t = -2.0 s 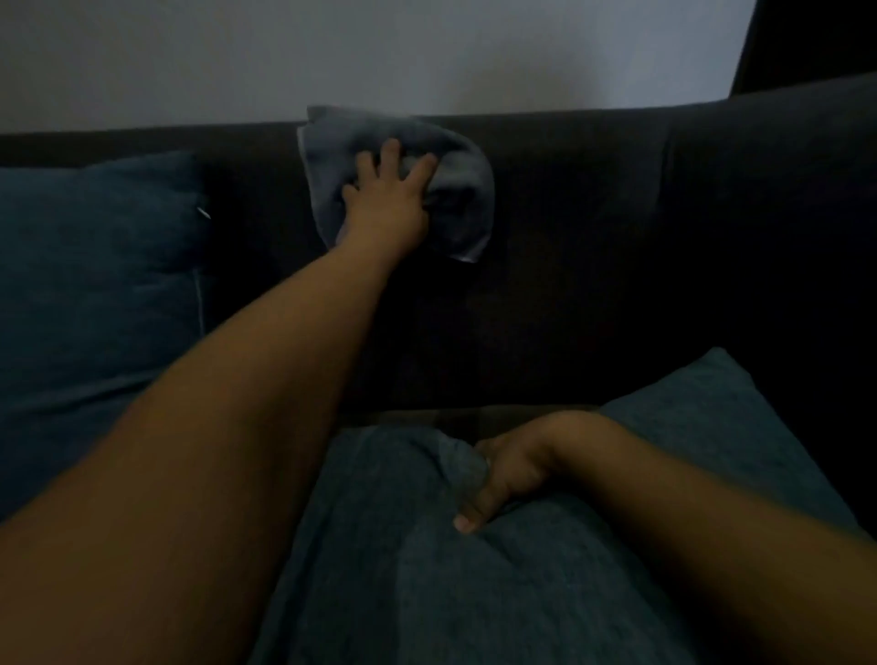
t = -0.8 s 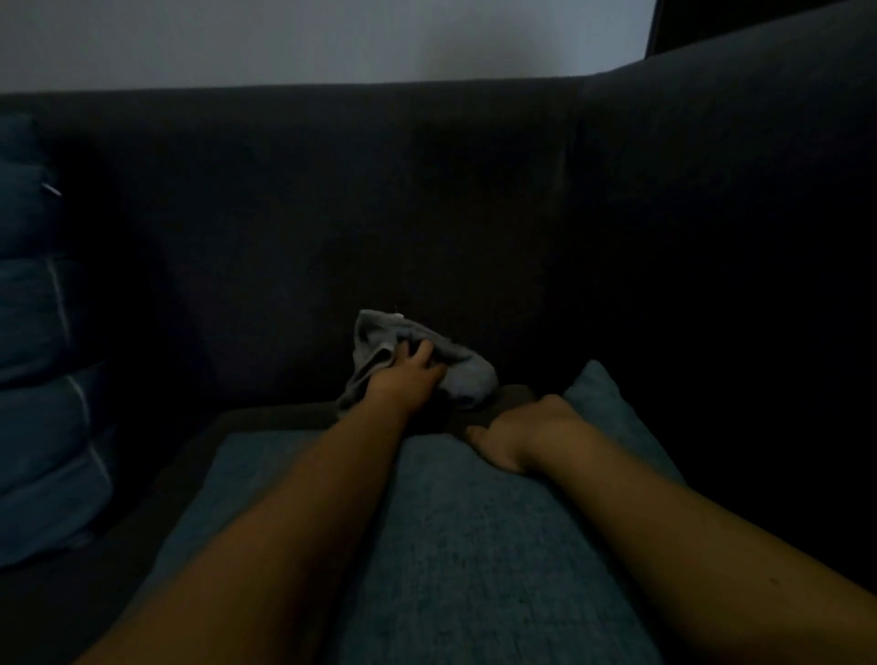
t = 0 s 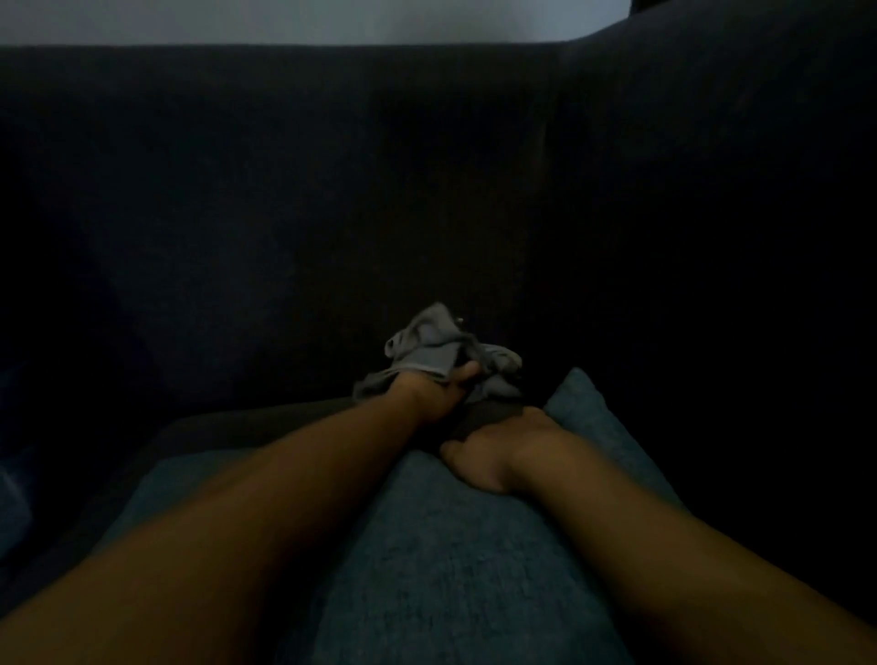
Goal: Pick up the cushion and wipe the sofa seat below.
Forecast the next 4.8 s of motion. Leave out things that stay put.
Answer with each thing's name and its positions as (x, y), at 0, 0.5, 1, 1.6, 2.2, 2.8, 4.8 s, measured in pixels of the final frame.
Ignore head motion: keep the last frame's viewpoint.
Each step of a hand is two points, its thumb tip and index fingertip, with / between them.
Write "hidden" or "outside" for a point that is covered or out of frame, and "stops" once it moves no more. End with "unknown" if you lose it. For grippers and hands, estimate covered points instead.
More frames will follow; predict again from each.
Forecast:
gray cleaning cloth: (438, 357) (330, 373) (268, 397) (37, 356) (188, 161) (236, 118) (449, 653)
teal square cushion: (432, 562) (373, 575) (376, 611) (365, 300) hidden outside (192, 61)
left hand: (480, 379)/(476, 356) (308, 374)/(335, 349) (240, 415)/(251, 402) (33, 332)/(28, 303) (156, 47)/(174, 68) outside/(211, 29) outside/(438, 651)
right hand: (434, 439)/(441, 409) (391, 426)/(415, 443) (351, 518)/(364, 493) (220, 27)/outside unknown

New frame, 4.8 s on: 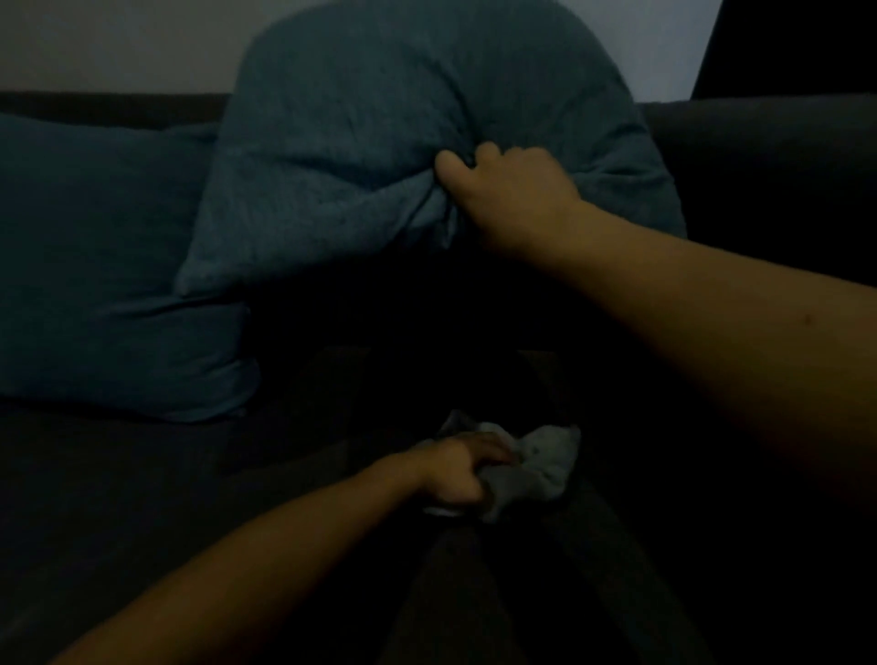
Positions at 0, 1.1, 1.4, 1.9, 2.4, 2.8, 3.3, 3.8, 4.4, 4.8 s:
gray cleaning cloth: (510, 466) (419, 391) (443, 388) (389, 402) (283, 466) (388, 483) (424, 515) outside (259, 466) (275, 454)
teal square cushion: (432, 151) (472, 299) (468, 297) (474, 274) stops
left hand: (483, 508)/(501, 472) (410, 347)/(423, 349) (425, 348)/(434, 331) (350, 397)/(360, 376) (315, 465)/(305, 426) (436, 491)/(421, 453) (426, 549)/(412, 481) outside (217, 475)/(224, 423) (255, 469)/(271, 441)
right hand: (467, 212)/(449, 148) (488, 172)/(481, 154) (487, 239)/(496, 199) (433, 350)/(437, 316) (361, 465)/(362, 431) (463, 476)/(467, 460) (460, 493)/(466, 488) outside (293, 451)/(306, 429) (304, 458)/(310, 420)

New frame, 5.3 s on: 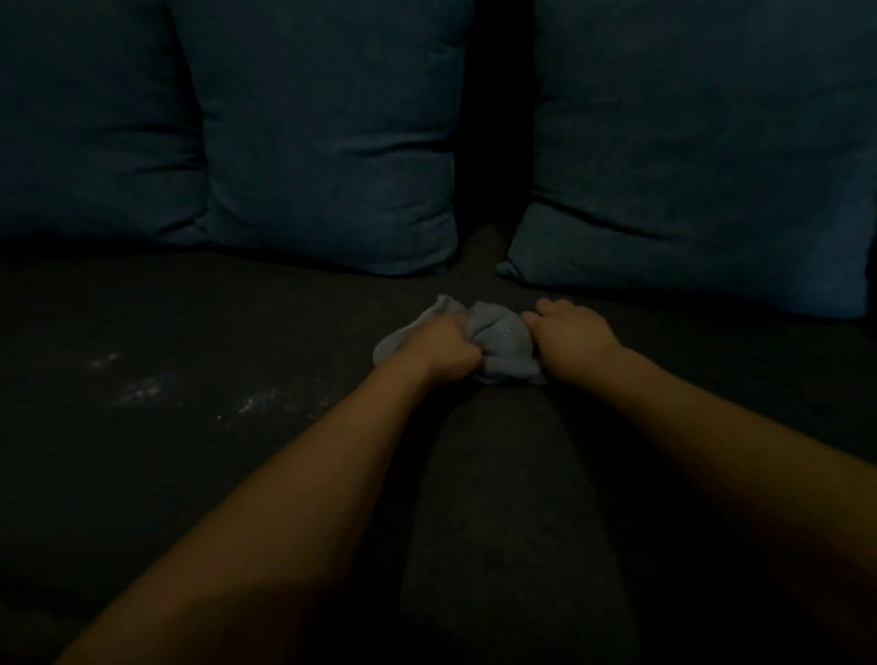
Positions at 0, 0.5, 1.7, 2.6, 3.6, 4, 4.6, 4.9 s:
gray cleaning cloth: (480, 339) (521, 593) (278, 296) (290, 303) (348, 184) (649, 250) (499, 195) (313, 60)
larger blue square cushion: (329, 110) (329, 110) (329, 110) (354, 138) (687, 76) outside (808, 175) (808, 175)
left hand: (472, 354)/(476, 338) (437, 598)/(453, 579) (300, 296)/(271, 268) (311, 296)/(290, 289) (387, 173)/(375, 133) (703, 239)/(660, 204) (491, 194)/(474, 186) (320, 52)/(272, 55)
right hand: (524, 359)/(519, 317) (572, 560)/(546, 554) (333, 185)/(338, 187) (252, 68)/(283, 33) outside outside outside (425, 16)/outside

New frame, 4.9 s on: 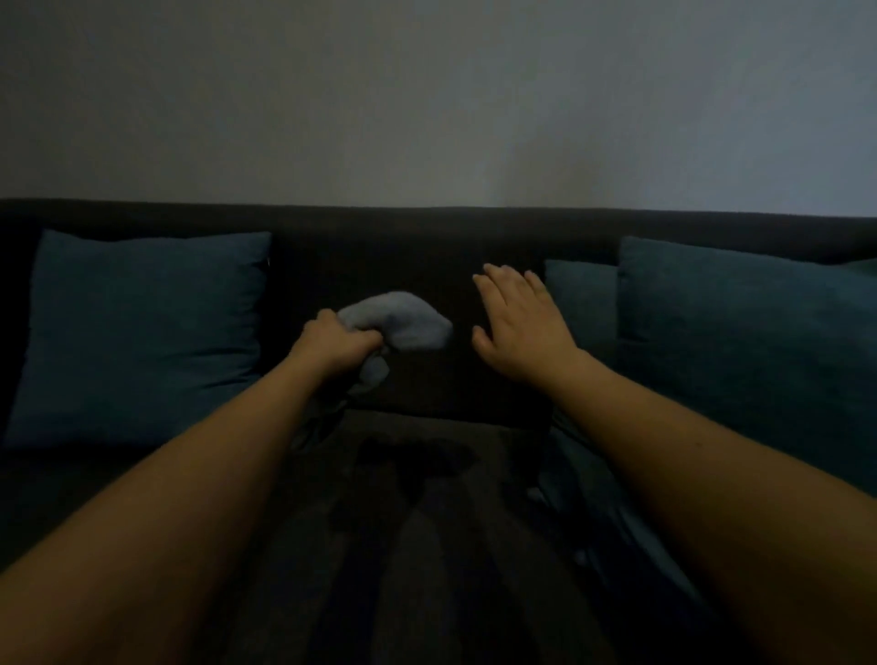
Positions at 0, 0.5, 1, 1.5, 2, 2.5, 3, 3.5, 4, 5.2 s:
gray cleaning cloth: (377, 336) (359, 232) (364, 234) (355, 243) (357, 252) (358, 310) (360, 383) (375, 374) (440, 225) (438, 386)
left hand: (387, 339)/(342, 326) (398, 239)/(383, 205) (389, 233)/(382, 203) (364, 255)/(354, 222) (368, 264)/(355, 232) (370, 326)/(357, 301) (367, 400)/(363, 373) (367, 372)/(368, 357) (420, 229)/(420, 208) (416, 401)/(416, 371)
right hand: (474, 325)/(480, 267) (437, 235)/(451, 203) (440, 223)/(444, 207) (390, 242)/(392, 236) (392, 257)/(396, 249) (392, 316)/(392, 308) (394, 414)/(391, 400) (399, 373)/(406, 362) (471, 227)/(477, 194) (459, 400)/(459, 381)

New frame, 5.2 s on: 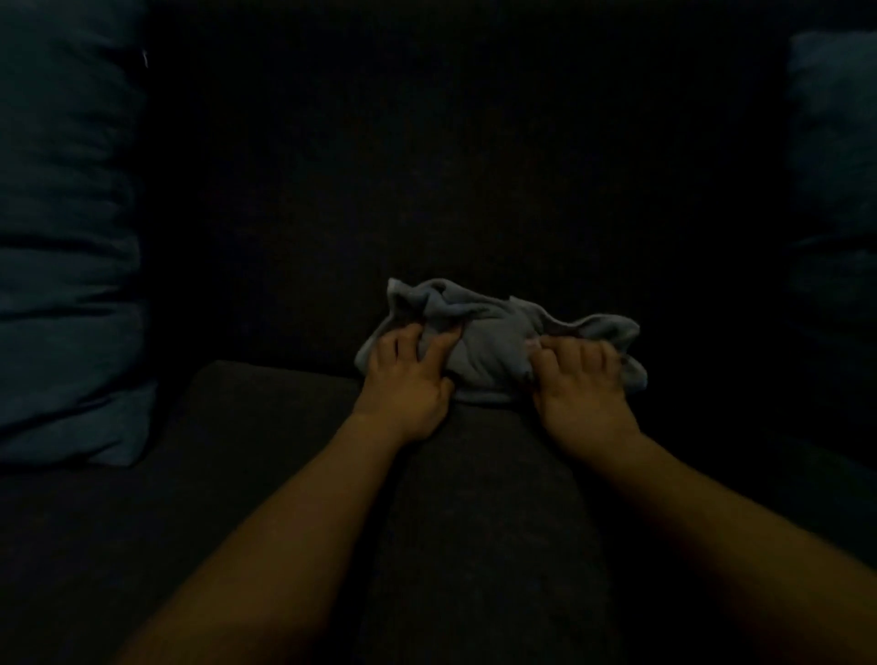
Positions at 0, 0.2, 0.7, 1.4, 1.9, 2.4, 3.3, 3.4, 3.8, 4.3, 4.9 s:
gray cleaning cloth: (493, 346) (489, 352) (518, 456) (636, 83) (567, 383) (513, 461) (384, 433) (388, 465) outside (472, 552) (511, 405)
left hand: (451, 372)/(451, 318) (450, 376)/(451, 323) (449, 464)/(467, 438) (567, 185)/(572, 128) (517, 398)/(527, 361) (433, 482)/(450, 438) (366, 416)/(356, 401) (365, 448)/(354, 423) outside/(321, 610) (408, 556)/(384, 482) (492, 388)/(488, 371)
right hand: (534, 373)/(535, 337) (530, 393)/(536, 360) (580, 479)/(571, 450) (715, 100)/(703, 80) (635, 413)/(625, 408) (605, 453)/(590, 465) (405, 423)/(429, 392) (408, 449)/(432, 413) outside/(440, 595) (536, 569)/(573, 481) (561, 419)/(556, 399)

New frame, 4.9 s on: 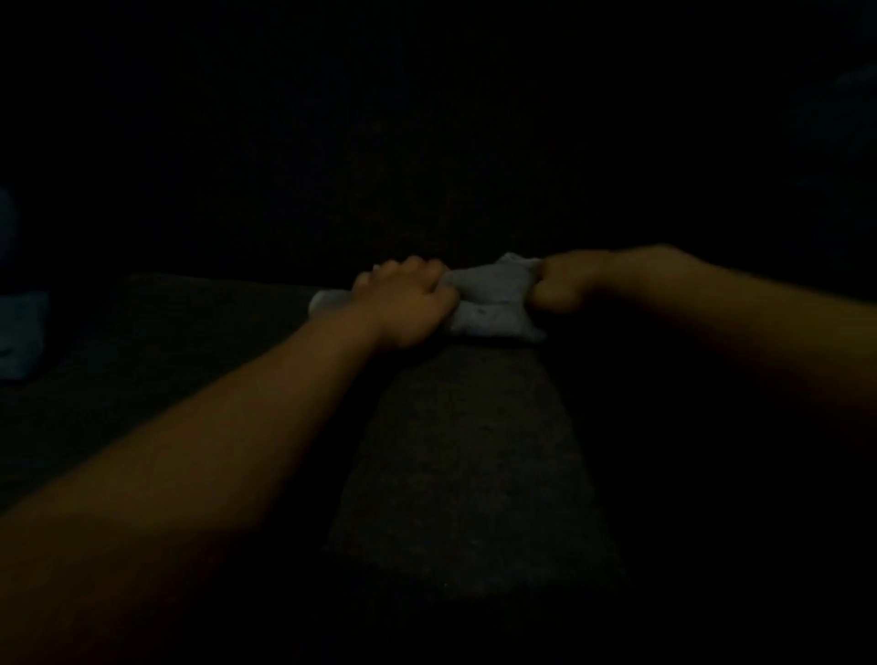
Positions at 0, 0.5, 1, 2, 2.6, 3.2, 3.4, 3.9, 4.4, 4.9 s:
gray cleaning cloth: (473, 302) (515, 467) hidden (305, 452) outside hidden hidden outside (517, 455) outside
left hand: (452, 281)/(448, 267) (474, 455)/(453, 403) unknown
right hand: (526, 311)/(521, 295) (583, 532)/(561, 449) unknown

